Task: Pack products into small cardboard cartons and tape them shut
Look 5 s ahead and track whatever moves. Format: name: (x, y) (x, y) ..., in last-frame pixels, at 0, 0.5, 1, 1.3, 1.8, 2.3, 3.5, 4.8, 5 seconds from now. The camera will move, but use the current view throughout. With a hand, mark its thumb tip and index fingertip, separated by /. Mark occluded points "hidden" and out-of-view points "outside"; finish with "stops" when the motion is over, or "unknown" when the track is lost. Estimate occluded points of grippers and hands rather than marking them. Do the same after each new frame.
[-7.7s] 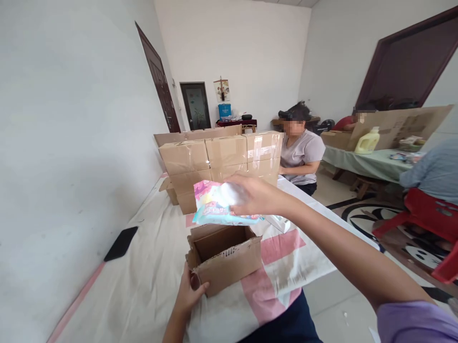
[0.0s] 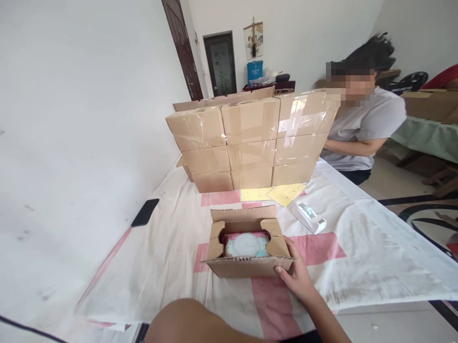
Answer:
small brown cardboard carton: (247, 246) (250, 246) (247, 244) (247, 246) (247, 245) (249, 234) (236, 222) stops
right hand: (277, 261)/(280, 235) (290, 261)/(288, 236) (283, 235)/(285, 210) (283, 243)/(278, 224) (326, 241)/(325, 232) (322, 211)/(321, 220) (314, 213)/(317, 218) (314, 211)/(318, 217) unknown

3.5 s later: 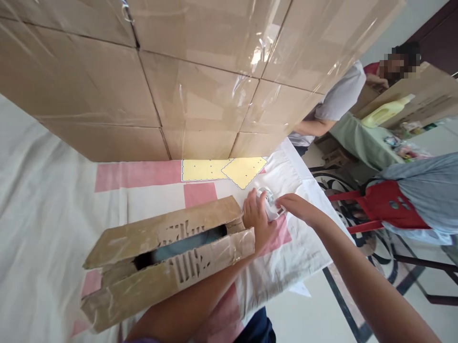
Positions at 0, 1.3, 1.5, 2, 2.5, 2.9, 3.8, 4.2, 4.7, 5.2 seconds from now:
left hand: (275, 214)/(266, 192) (275, 221)/(275, 195) (276, 223)/(278, 198) (278, 226)/(280, 200) (278, 225)/(281, 202) (282, 226)/(283, 208) (278, 225)/(284, 211) (277, 225)/(283, 211) (276, 224)/(286, 213) (277, 223)/(288, 216)

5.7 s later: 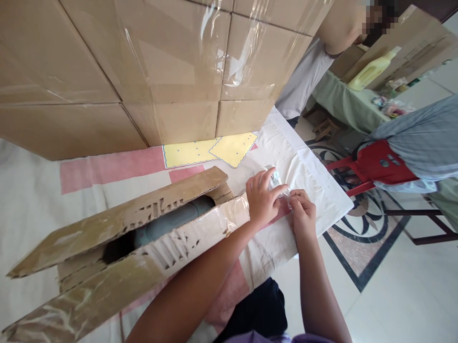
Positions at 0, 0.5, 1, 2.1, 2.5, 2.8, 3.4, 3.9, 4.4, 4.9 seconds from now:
left hand: (275, 196)/(288, 188) (274, 197)/(288, 192) (275, 197)/(286, 194) (276, 197)/(285, 193) (277, 197)/(285, 194) (279, 196)/(284, 190) (277, 197)/(285, 180) stops
right hand: (291, 197)/(289, 208) (294, 197)/(291, 203) (293, 203)/(307, 214) (293, 204)/(305, 206) (293, 204)/(305, 206) (290, 206)/(302, 206) (290, 193)/(284, 198) (285, 193)/(282, 200) stops

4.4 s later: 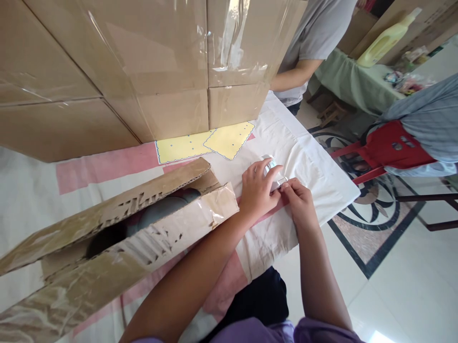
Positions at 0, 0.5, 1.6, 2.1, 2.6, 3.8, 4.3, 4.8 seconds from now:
small brown cardboard carton: (127, 248) (127, 248) (127, 248) (127, 248) (127, 248) (156, 224) stops
strip of clear tape: (281, 186) (281, 186) (286, 186) (289, 190) hidden (18, 252) (23, 264) (35, 259)
left hand: (273, 188)/(282, 168) (273, 188)/(282, 169) (284, 185)/(285, 177) (287, 189)/(286, 192) (402, 300)/(337, 284) outside/(3, 265) (3, 268)/(8, 290) (19, 271)/(22, 298)
right hand: (283, 183)/(280, 192) (282, 183)/(280, 193) (289, 190)/(286, 197) (285, 191)/(280, 197) (281, 202)/(278, 200) (209, 193)/(192, 188) stops

